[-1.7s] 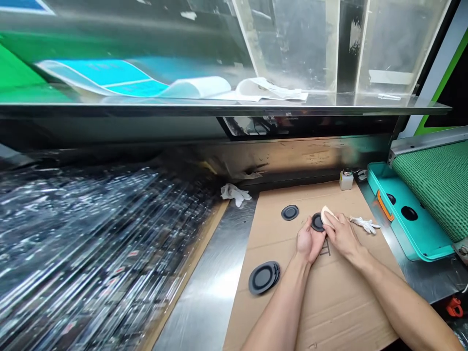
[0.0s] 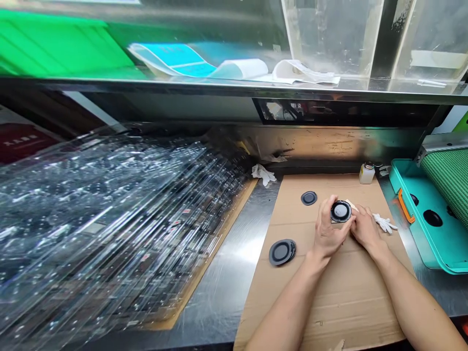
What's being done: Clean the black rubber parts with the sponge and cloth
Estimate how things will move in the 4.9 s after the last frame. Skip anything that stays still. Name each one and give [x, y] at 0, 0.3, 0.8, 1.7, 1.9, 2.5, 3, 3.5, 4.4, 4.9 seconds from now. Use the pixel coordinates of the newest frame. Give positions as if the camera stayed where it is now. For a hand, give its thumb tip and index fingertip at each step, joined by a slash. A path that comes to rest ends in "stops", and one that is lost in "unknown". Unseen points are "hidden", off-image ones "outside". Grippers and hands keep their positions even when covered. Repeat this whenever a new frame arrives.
cream half-round sponge: [352, 206] [351, 203] [351, 207] [350, 207] [350, 207] [351, 207] [350, 208] [350, 207] [375, 231] [375, 231]
round black rubber part: [341, 211] [342, 214] [276, 254] [257, 260] [256, 273] [260, 267] [289, 250] [264, 260] [270, 260] [339, 310]
stack of black rubber parts: [282, 252] [282, 252] [282, 252] [282, 252] [282, 252] [282, 252] [290, 254] [263, 272] [270, 266] [337, 329]
left hand: [352, 218]/[335, 197] [344, 211]/[346, 206] [279, 242]/[276, 239] [254, 260]/[264, 238] [236, 272]/[262, 248] [241, 271]/[264, 244] [292, 260]/[298, 240] [249, 259]/[270, 239] [278, 265]/[283, 246] [326, 308]/[343, 276]
right hand: [353, 217]/[347, 208] [352, 215]/[348, 206] [350, 215]/[347, 208] [350, 215]/[348, 208] [350, 214]/[348, 208] [350, 214]/[349, 207] [349, 214]/[348, 207] [349, 214]/[348, 207] [432, 340]/[434, 323] [460, 317]/[455, 320]

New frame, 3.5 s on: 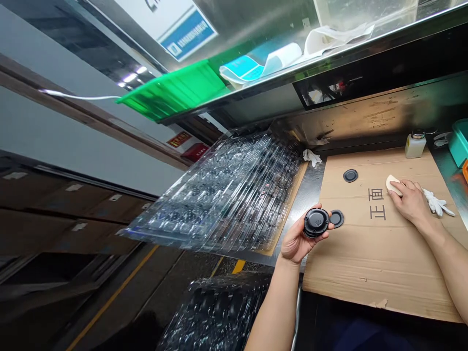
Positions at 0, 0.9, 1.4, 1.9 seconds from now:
cream half-round sponge: [393, 183] [421, 204] stops
round black rubber part: [316, 221] [321, 223] [379, 271] outside
stack of black rubber parts: [316, 230] [318, 227] [374, 282] outside
left hand: [305, 218]/[319, 207] [327, 229]/[330, 215] [366, 266]/[384, 245] outside/[417, 338]
right hand: [391, 191]/[391, 184] outside outside outside

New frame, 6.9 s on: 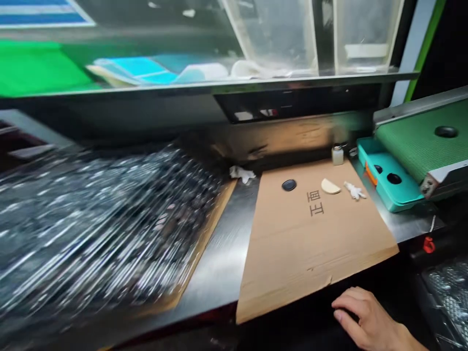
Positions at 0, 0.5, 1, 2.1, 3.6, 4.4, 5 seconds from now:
cream half-round sponge: [331, 186] [331, 186] [324, 185] [322, 180] [327, 177] [314, 173] [329, 173]
round black rubber part: [289, 184] [289, 184] [289, 183] [297, 170] hidden [311, 186] [312, 188]
right hand: [340, 315]/[332, 311] [328, 199]/[325, 195] [323, 192]/[320, 187] [321, 185]/[319, 179] [321, 187]/[322, 183] [313, 187]/[309, 179] [325, 178]/[326, 169]

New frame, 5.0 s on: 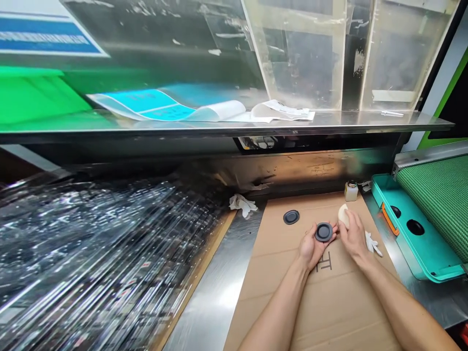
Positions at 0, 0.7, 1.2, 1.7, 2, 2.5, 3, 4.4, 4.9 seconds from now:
cream half-round sponge: [344, 215] [328, 244] [330, 230] [327, 232] [342, 228] [332, 243] [329, 232] hidden [345, 224]
white glove-like cloth: [373, 245] [373, 245] [373, 245] [373, 245] [373, 245] [373, 245] [373, 245] [331, 228] [336, 232]
left hand: [317, 221]/[328, 220] [321, 221]/[330, 222] [320, 223]/[330, 222] [322, 225]/[332, 223] [320, 224]/[328, 221] [323, 224]/[331, 224] [321, 226]/[332, 224] [324, 225]/[331, 218] [326, 227]/[336, 224]
right hand: [339, 223]/[340, 210] [328, 237]/[325, 235] [331, 228]/[333, 222] [329, 231]/[332, 225] [340, 225]/[338, 220] [333, 234]/[328, 232] [330, 229]/[330, 220] [331, 236]/[326, 230] [332, 238]/[331, 236]

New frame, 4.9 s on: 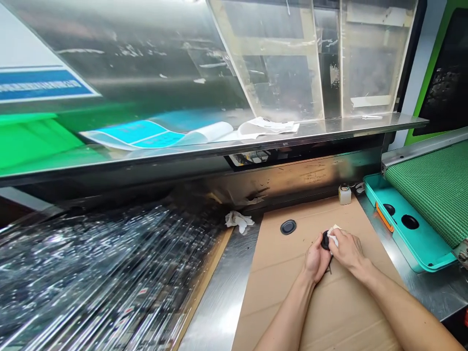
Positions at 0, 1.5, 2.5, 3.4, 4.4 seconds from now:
cream half-round sponge: [336, 228] [336, 228] [319, 244] [338, 232] [338, 235]
white glove-like cloth: [333, 237] [333, 236] [362, 235] stops
round black rubber part: [326, 240] [327, 238] [314, 243] [327, 248] [301, 254]
left hand: [323, 233]/[332, 228] [323, 232]/[331, 227] [311, 230]/[320, 229] [338, 242]/[318, 223] [312, 257]/[304, 242]
right hand: [330, 242]/[328, 241] [330, 245]/[329, 242] [325, 245]/[321, 237] [339, 238]/[335, 231] [336, 239]/[336, 234]

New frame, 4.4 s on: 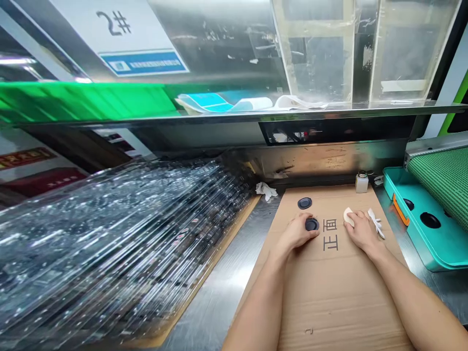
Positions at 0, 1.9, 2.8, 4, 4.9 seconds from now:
cream half-round sponge: [349, 215] [346, 216] [332, 220] [344, 216] [344, 214]
round black rubber part: [312, 224] hidden [302, 202] stops
round black rubber part: hidden [444, 159] [337, 216] stops
left hand: [321, 234]/[316, 219] [455, 156]/[438, 154] [328, 211]/[339, 209] stops
right hand: [347, 222]/[347, 218] [344, 227]/[342, 225] [331, 221]/[330, 212] [347, 214]/[346, 211] [344, 218]/[344, 215]

